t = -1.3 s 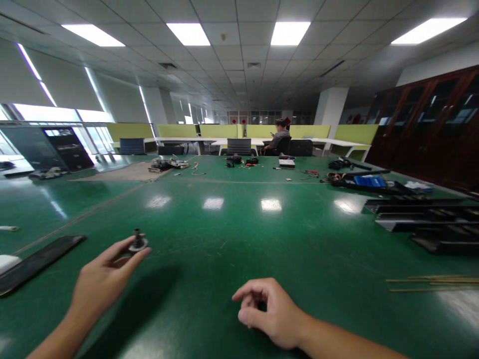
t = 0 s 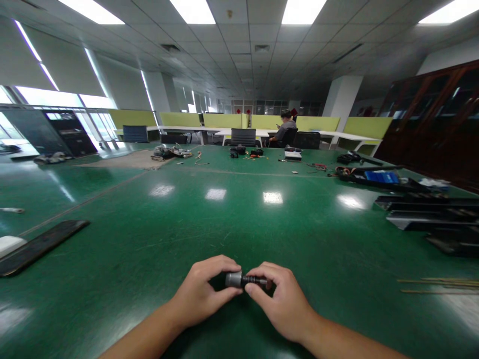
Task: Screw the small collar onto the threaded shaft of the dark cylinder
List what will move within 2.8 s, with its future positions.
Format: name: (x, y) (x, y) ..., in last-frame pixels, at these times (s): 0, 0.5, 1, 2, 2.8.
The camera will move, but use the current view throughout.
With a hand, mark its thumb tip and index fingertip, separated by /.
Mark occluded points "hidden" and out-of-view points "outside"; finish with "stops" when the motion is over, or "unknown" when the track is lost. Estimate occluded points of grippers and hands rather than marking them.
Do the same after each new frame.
dark cylinder with threaded shaft: (234, 279) (234, 279) (233, 279) (230, 275) (225, 271)
left hand: (238, 290)/(241, 271) (236, 291)/(241, 272) (235, 287)/(240, 270) (231, 284)/(237, 266) (226, 280)/(231, 264)
right hand: (249, 286)/(246, 284) (250, 285)/(247, 286) (252, 283)/(249, 285) (254, 279)/(253, 281) (255, 276)/(256, 279)

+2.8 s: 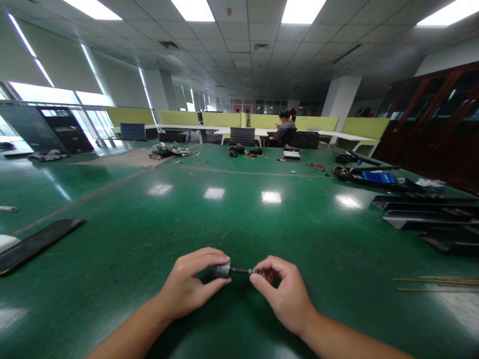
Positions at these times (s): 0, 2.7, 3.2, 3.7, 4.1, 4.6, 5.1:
dark cylinder with threaded shaft: hidden hidden hidden hidden (240, 287) (234, 296) (235, 298)
right hand: (253, 275)/(254, 279) (250, 277)/(231, 294) (248, 279)/(231, 290) (254, 274)/(241, 276) (271, 270)/(266, 252) (250, 302)/(247, 293) (246, 302)/(250, 305)

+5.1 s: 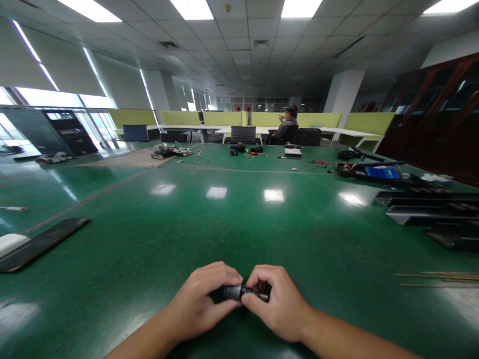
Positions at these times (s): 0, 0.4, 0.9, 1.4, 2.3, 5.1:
dark cylinder with threaded shaft: (234, 292) (233, 292) (229, 287) (225, 282) (220, 275) hidden
left hand: (238, 303)/(243, 288) (237, 302)/(243, 287) (232, 296)/(237, 280) (227, 289)/(233, 275) (223, 282)/(228, 268) unknown
right hand: (245, 297)/(249, 299) (245, 297)/(249, 299) (246, 292)/(251, 296) (249, 287)/(252, 291) (253, 283)/(258, 288) (232, 324)/(227, 299)

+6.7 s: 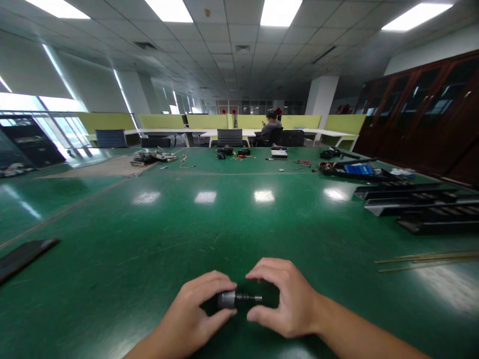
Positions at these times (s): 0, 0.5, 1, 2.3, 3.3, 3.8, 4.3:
left hand: (230, 307)/(237, 292) (234, 318)/(241, 294) (235, 317)/(241, 293) (233, 314)/(239, 292) (231, 313)/(237, 290) stops
right hand: (248, 325)/(246, 285) (248, 322)/(245, 299) (247, 314)/(244, 306) (248, 311)/(244, 304) stops

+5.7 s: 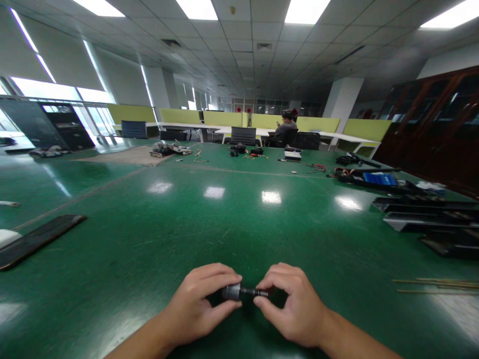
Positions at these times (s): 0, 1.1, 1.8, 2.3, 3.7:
dark cylinder with threaded shaft: (233, 291) (231, 287) (229, 286) stops
right hand: (259, 300)/(258, 298) (261, 296)/(260, 296) (261, 294)/(261, 296) (262, 293)/(262, 295) (266, 292)/(265, 293)

